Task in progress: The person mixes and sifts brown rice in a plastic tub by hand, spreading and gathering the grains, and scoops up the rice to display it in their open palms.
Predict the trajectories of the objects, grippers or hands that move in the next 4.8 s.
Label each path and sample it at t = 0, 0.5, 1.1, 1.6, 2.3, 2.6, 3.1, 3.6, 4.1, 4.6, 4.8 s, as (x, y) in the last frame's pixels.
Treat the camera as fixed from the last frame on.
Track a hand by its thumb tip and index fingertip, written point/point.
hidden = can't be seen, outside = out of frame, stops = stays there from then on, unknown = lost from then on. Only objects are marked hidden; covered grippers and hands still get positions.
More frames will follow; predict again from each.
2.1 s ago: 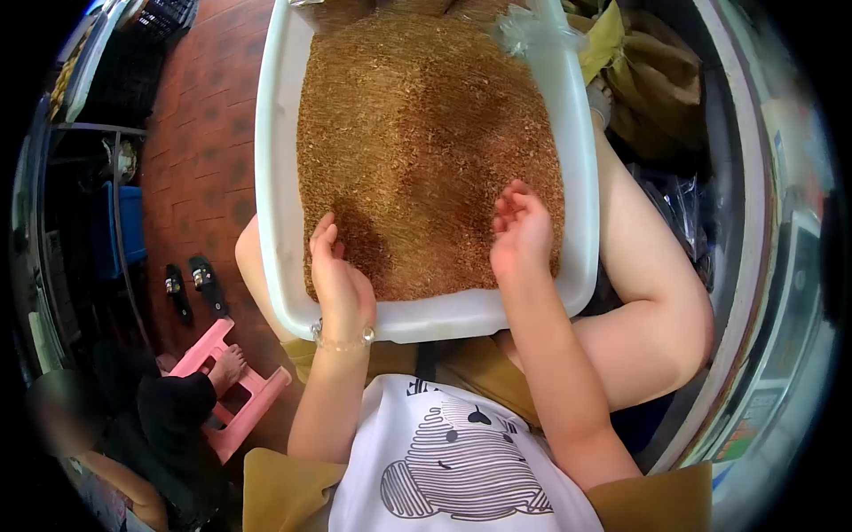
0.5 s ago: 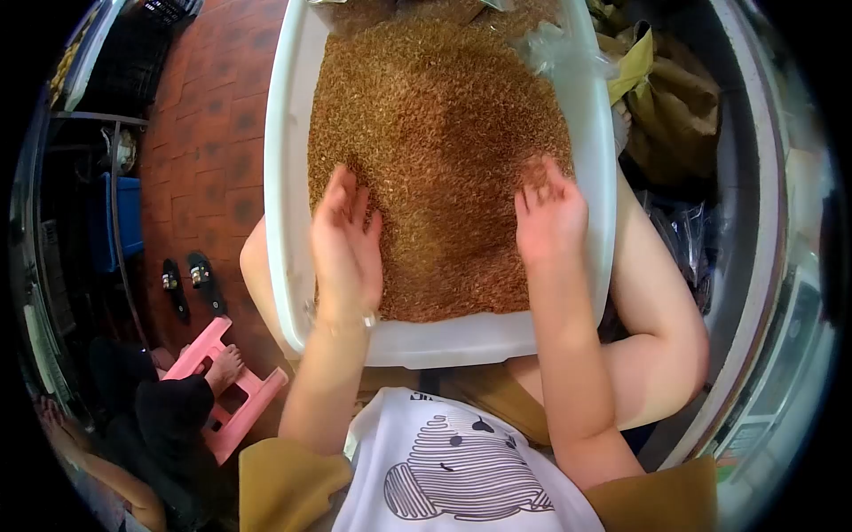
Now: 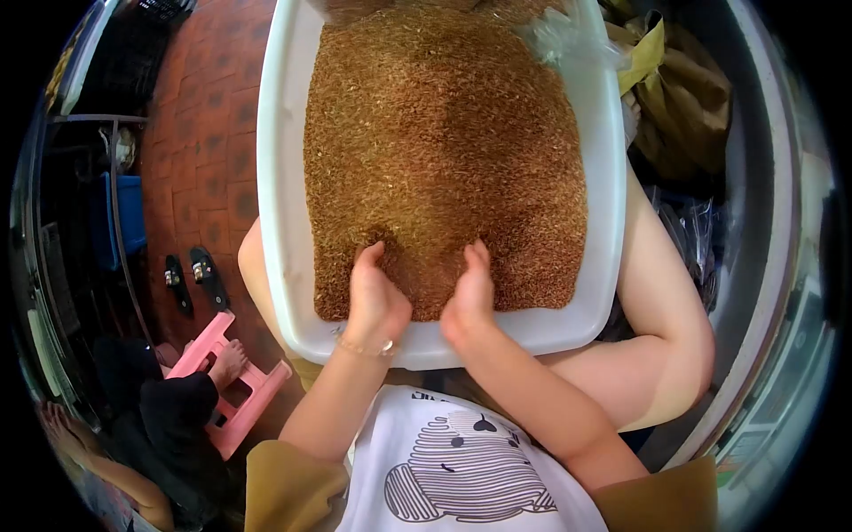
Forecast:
brown rice: (442, 170) (436, 167) (438, 168) (431, 169) (432, 168) (424, 145) (430, 141) (452, 135) (446, 142) (429, 163) (427, 160)
left hand: (379, 242)/(397, 230) (376, 207)/(406, 181) (348, 179)/(349, 165) (367, 256)/(348, 236) (411, 249)/(392, 244) (397, 246)/(385, 235) (400, 241)/(386, 235) (402, 240)/(389, 234) (397, 230)/(389, 217) (416, 285)/(416, 265) (420, 275)/(416, 268)
right hand: (472, 248)/(473, 237) (476, 193)/(453, 180) (556, 164)/(543, 152) (534, 217)/(544, 203) (444, 249)/(482, 227) (451, 236)/(474, 219) (456, 231)/(473, 217) (468, 227)/(476, 219) (467, 212)/(462, 201) (429, 277)/(430, 276) (435, 269)/(429, 274)

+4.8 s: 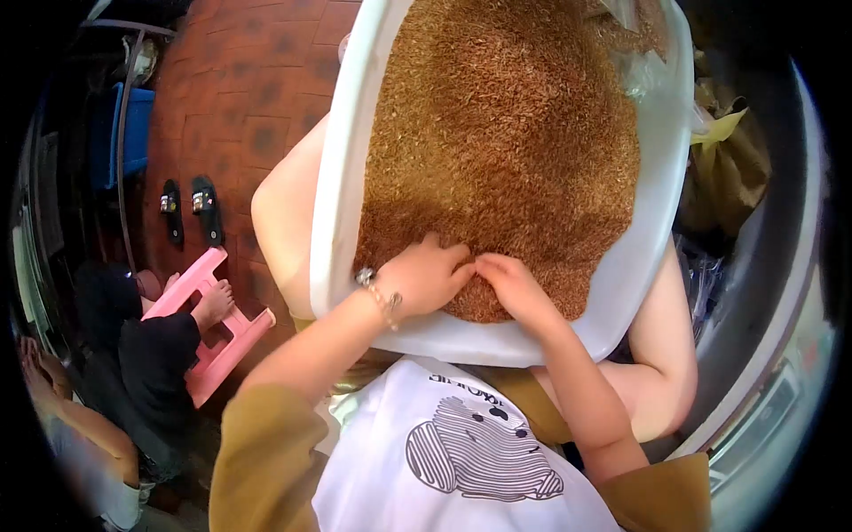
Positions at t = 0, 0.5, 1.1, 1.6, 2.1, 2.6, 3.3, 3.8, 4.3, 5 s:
brown rice: (501, 153) (516, 201) (564, 151) (541, 178) (516, 162) (516, 173) (534, 174) (582, 154) (589, 170) (546, 192)
left hand: (469, 268)/(462, 258) (475, 210)/(501, 202) (455, 67)/(494, 51) (437, 186)/(419, 184) (436, 245)/(424, 241) (451, 208)/(467, 211) (461, 188)/(489, 182) (513, 102)/(539, 93) (505, 86)/(522, 76) (508, 105)/(500, 87)
right hand: (481, 263)/(470, 265) (548, 224)/(530, 201) (636, 138)/(613, 99) (586, 205)/(579, 212) (551, 249)/(553, 260) (542, 224)/(516, 220) (547, 220)/(526, 202) (621, 158)/(602, 127) (629, 152)/(610, 119) (641, 145)/(612, 111)

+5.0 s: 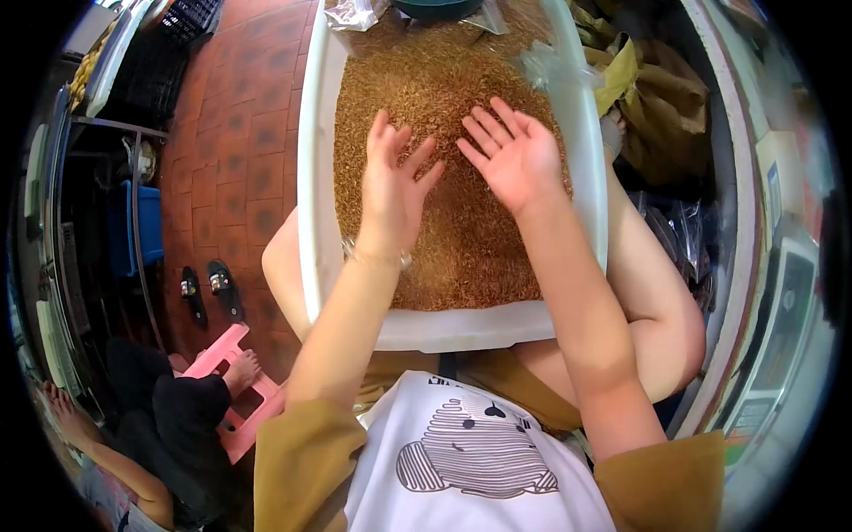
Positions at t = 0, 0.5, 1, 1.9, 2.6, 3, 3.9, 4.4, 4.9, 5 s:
brown rice: (450, 180) (446, 173) (452, 175) (454, 172) (447, 168) (447, 175) (451, 173) (456, 174) (455, 157) (452, 159)
left hand: (391, 129)/(397, 120) (383, 277)/(370, 257) (414, 258)/(406, 267) (406, 165)/(431, 145) (377, 236)/(375, 226) (401, 279)/(390, 280) (413, 252)/(436, 262) (399, 210)/(430, 215) (365, 37)/(393, 40) (368, 30)/(395, 37)
right hand: (519, 116)/(494, 103) (523, 240)/(531, 250) (495, 251)/(499, 262) (513, 166)/(487, 153) (521, 197)/(519, 204) (513, 241)/(524, 246) (488, 236)/(461, 249) (497, 201)/(465, 206) (507, 37)/(474, 36) (513, 40)/(487, 41)

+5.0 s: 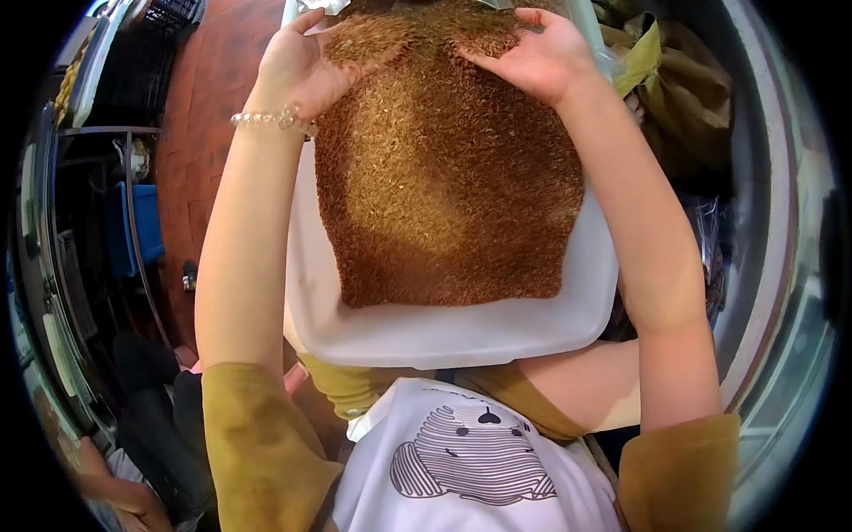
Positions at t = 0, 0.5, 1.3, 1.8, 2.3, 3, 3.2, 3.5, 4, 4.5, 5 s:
brown rice: (445, 160) (432, 164) (446, 178) (446, 181) (446, 189) (438, 168) (440, 164) (440, 162) (444, 142) (466, 131) (484, 129)
left hand: (333, 16)/(371, 19) (379, 212)/(391, 212) (417, 262)/(417, 266) (406, 259)/(420, 263) (403, 268)/(404, 278) (385, 264)/(409, 268) (391, 255)/(418, 263) (402, 245)/(436, 259) (395, 224)/(426, 224) (384, 194)/(403, 187) (481, 117)/(480, 99)
right hand: (517, 17)/(485, 18) (521, 186)/(508, 205) (503, 253)/(500, 258) (489, 248)/(477, 255) (487, 257)/(480, 261) (481, 254)/(473, 273) (481, 253)/(470, 272) (471, 261)/(460, 273) (489, 213)/(455, 220) (452, 203)/(447, 223) (415, 218)/(411, 245)

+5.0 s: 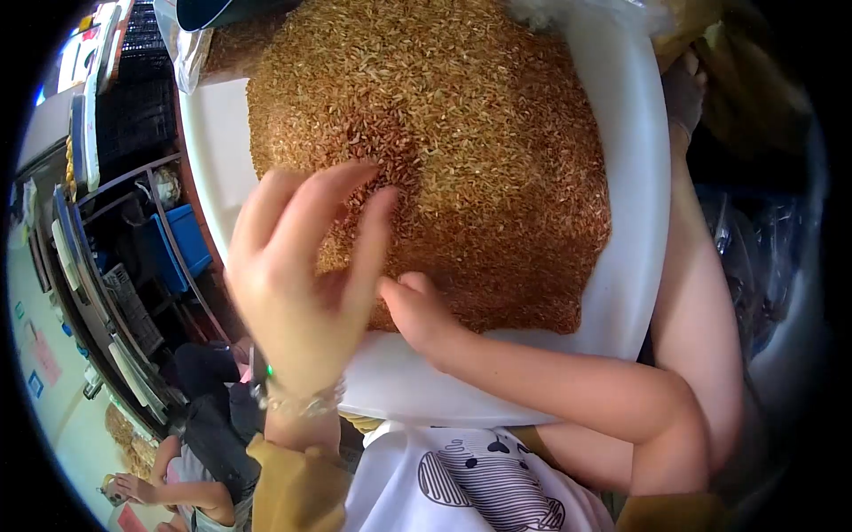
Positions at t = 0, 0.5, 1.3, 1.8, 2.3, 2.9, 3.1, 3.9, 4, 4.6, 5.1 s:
brown rice: (433, 166) (444, 169) (422, 167) (422, 165) (428, 163) (399, 190) (379, 211) (330, 285) (339, 273) (405, 209) (414, 199)
left hand: (371, 202)/(358, 177) (427, 151)/(416, 120) (316, 311)/(315, 311) (365, 321)/(358, 325) (410, 322)/(411, 313) (383, 294)/(420, 282) (364, 294)/(397, 279) (209, 246)/(230, 207) (261, 282)/(279, 251) (335, 297)/(348, 277) (371, 284)/(386, 264)
right hand: (375, 283)/(382, 306) (378, 275)/(373, 302) (370, 289)/(382, 306) (478, 333)/(484, 321) (483, 293)/(509, 294) (486, 268)/(458, 269) (475, 267)/(442, 266) (451, 164)/(408, 145) (495, 259)/(457, 225) (530, 265)/(543, 247) (499, 263)/(481, 243)

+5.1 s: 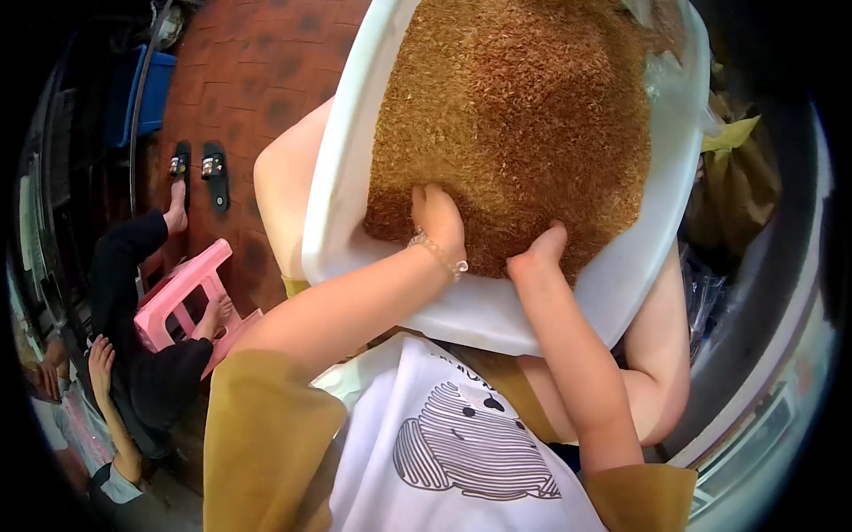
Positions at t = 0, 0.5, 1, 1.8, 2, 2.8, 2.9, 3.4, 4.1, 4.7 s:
brown rice: (510, 136) (513, 129) (548, 111) (525, 116) (524, 116) (517, 151) (517, 152) (520, 136) (508, 117) (501, 115)
left hand: (430, 186)/(436, 179) (445, 155)/(485, 150) (484, 64)/(524, 55) (418, 185)/(419, 180) (459, 209)/(455, 189) (460, 247)/(464, 204) (463, 247)/(463, 205) (470, 262)/(458, 213) (440, 242)/(421, 225) (422, 237)/(402, 228)
right hand: (551, 214)/(529, 199) (565, 189)/(539, 160) (651, 138)/(616, 101) (591, 229)/(581, 216) (573, 218)/(564, 205) (483, 244)/(505, 225) (485, 244)/(504, 222) (494, 232)/(502, 225) (497, 255)/(498, 232) (493, 243)/(490, 227)

